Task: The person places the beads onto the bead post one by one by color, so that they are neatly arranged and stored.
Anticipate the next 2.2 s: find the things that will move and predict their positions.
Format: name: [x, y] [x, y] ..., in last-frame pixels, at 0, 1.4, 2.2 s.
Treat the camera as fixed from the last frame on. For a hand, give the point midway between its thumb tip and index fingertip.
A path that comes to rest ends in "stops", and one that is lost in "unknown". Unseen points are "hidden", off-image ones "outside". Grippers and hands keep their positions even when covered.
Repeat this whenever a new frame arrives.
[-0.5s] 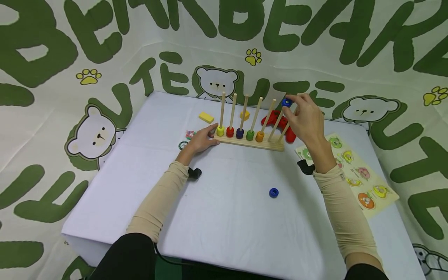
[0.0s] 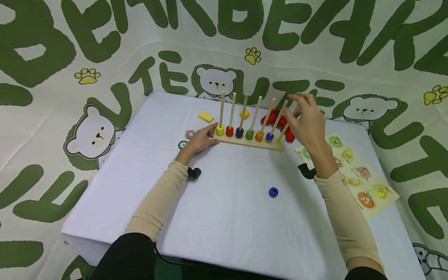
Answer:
blue wooden bead: [273, 192] [278, 130] [286, 103]
right hand: [285, 103] [276, 133] [284, 101]

